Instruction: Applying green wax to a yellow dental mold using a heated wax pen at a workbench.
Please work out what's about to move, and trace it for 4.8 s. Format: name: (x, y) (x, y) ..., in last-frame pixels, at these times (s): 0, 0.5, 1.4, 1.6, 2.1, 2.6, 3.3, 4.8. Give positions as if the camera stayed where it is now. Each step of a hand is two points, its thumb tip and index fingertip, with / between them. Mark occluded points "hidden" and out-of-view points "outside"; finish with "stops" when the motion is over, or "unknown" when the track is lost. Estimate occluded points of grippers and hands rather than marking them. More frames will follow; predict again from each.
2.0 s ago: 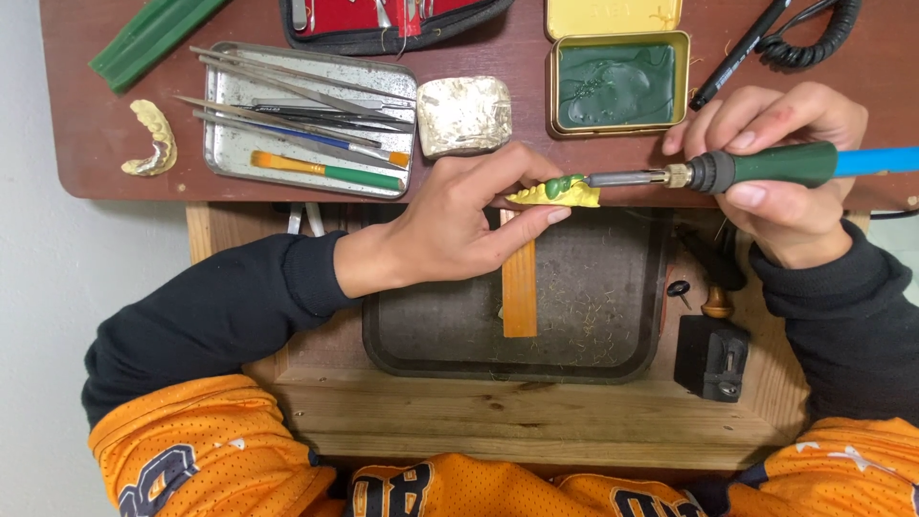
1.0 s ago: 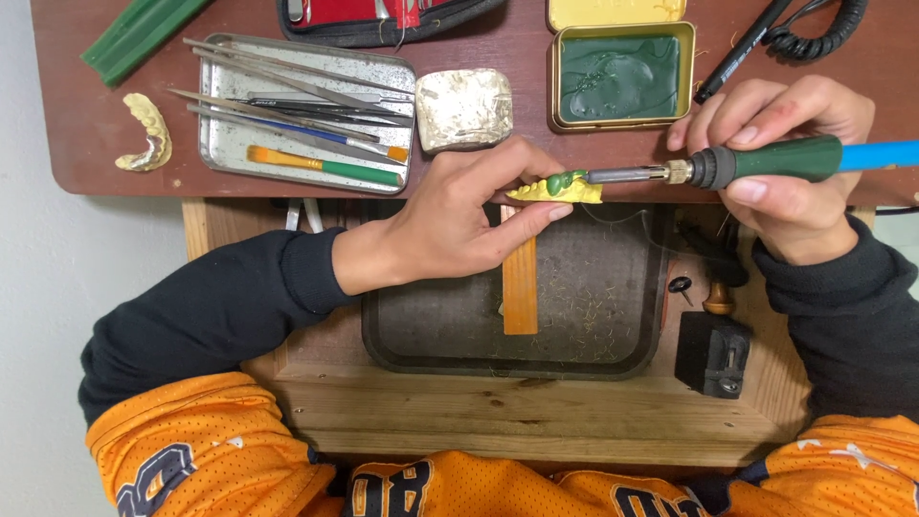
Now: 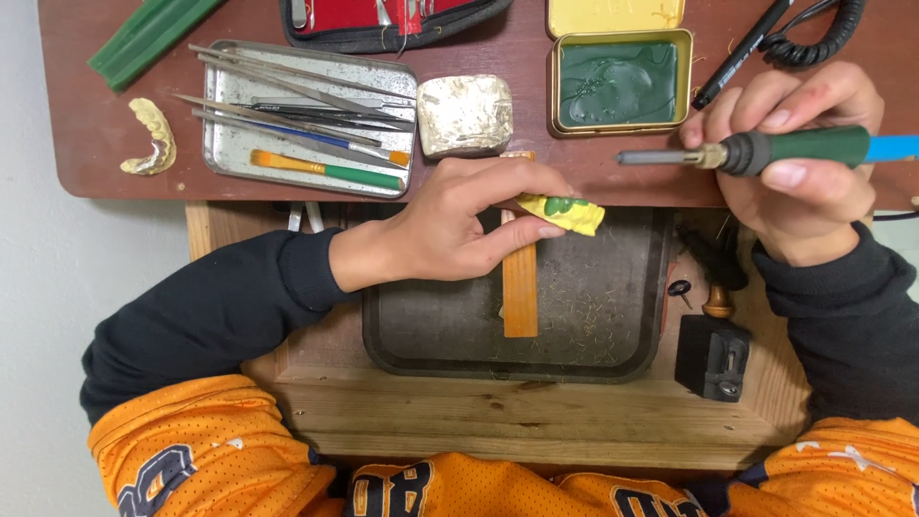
yellow dental mold with green wax: (564, 214) (544, 253) (532, 246) (533, 244) (550, 212) (571, 193) (569, 177) (559, 175)
green and blue heated wax pen: (804, 149) (819, 129) (815, 129) (811, 125) (772, 118) (767, 114) (778, 111) (779, 164)
left hand: (555, 226)/(573, 193) (538, 269)/(565, 243) (522, 245)/(582, 195) (523, 237)/(592, 173) (556, 252)/(556, 214) (562, 223)/(568, 210) (558, 213)/(567, 178) (554, 196)/(564, 169)
right hand: (772, 167)/(780, 129) (791, 142)/(798, 104) (786, 141)/(796, 104) (782, 134)/(795, 101) (726, 94)/(750, 97) (715, 93)/(742, 96) (730, 88)/(752, 88) (735, 186)/(748, 149)

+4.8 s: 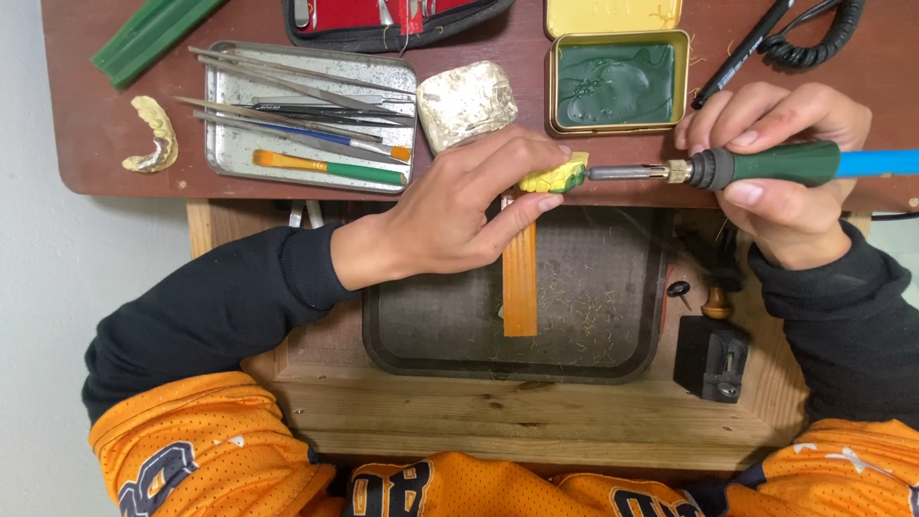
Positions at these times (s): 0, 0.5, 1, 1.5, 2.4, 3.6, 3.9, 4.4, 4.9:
green and blue heated wax pen: (777, 165) (776, 163) (776, 164) (781, 163) (806, 129) (773, 113) (773, 111) (773, 110) (786, 109)
right hand: (733, 186)/(747, 150) (729, 185)/(746, 150) (729, 187)/(747, 147) (733, 183)/(751, 147) (778, 133)/(795, 106) (727, 91)/(750, 96) (729, 91)/(749, 96) (727, 93)/(752, 95) (745, 92)/(767, 92)

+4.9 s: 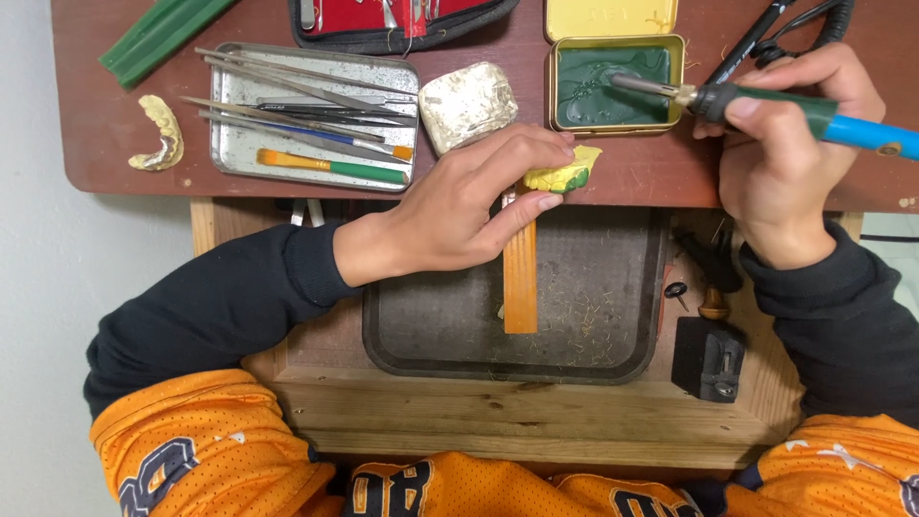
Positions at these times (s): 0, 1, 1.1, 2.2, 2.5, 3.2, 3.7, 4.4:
green and blue heated wax pen: (780, 112) (781, 161) (780, 163) (774, 161) (776, 161) (774, 162) (794, 146) (795, 113)
left hand: (552, 198)/(567, 165) (553, 186)/(563, 143) (552, 185)/(563, 141) (550, 183)/(560, 143) (550, 183)/(561, 143) (551, 186)/(561, 143) (544, 187)/(559, 150) (549, 193)/(567, 162)
right hand: (740, 95)/(761, 95) (738, 184)/(755, 146) (735, 185)/(755, 145) (732, 182)/(750, 146) (730, 185)/(749, 146) (730, 180)/(748, 147) (764, 171)/(778, 126) (753, 101)/(779, 94)

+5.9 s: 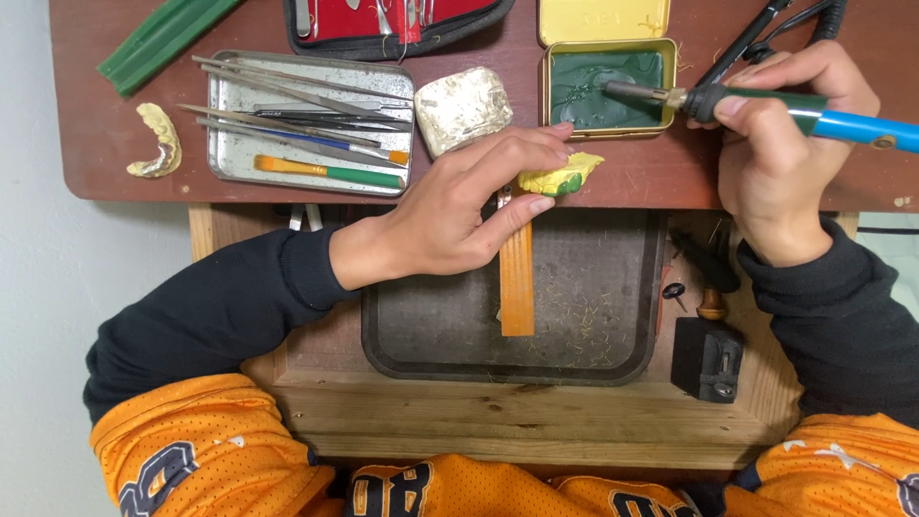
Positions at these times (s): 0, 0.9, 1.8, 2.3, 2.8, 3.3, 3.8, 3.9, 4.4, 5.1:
green and blue heated wax pen: (771, 111) (768, 167) (765, 166) (766, 165) (767, 164) (798, 121) (774, 111) (770, 111) (770, 109) (789, 156)
left hand: (544, 199)/(563, 166) (544, 187)/(553, 150) (544, 187)/(553, 150) (544, 187)/(553, 150) (544, 187)/(553, 150) (546, 199)/(560, 161) (548, 199)/(564, 161) (549, 199)/(565, 161) (550, 197)/(562, 160) (552, 196)/(561, 152)
right hand: (728, 98)/(750, 93) (724, 192)/(742, 152) (720, 189)/(737, 150) (720, 189)/(737, 150) (721, 186)/(741, 147) (761, 116)/(788, 99) (732, 101)/(759, 96) (729, 98)/(755, 95) (727, 98)/(751, 93) (754, 172)/(765, 135)

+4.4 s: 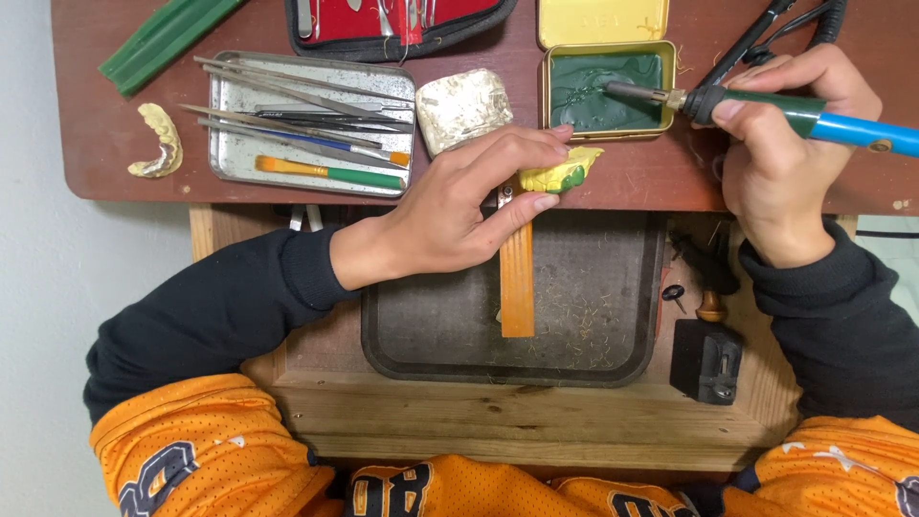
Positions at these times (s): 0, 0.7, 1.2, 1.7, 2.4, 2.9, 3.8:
green and blue heated wax pen: (770, 112) (788, 159) (775, 167) (771, 166) (771, 167) (769, 167) (766, 118)
left hand: (550, 199)/(562, 161) (552, 197)/(561, 154) (555, 191)/(560, 140) (553, 189)/(558, 139) (553, 189)/(558, 142) (555, 189)/(556, 142) (554, 199)/(564, 152)
right hand: (727, 100)/(750, 95) (753, 175)/(764, 137) (733, 185)/(747, 149) (729, 187)/(745, 151) (725, 187)/(743, 151) (726, 188)/(742, 152) (727, 103)/(746, 96)

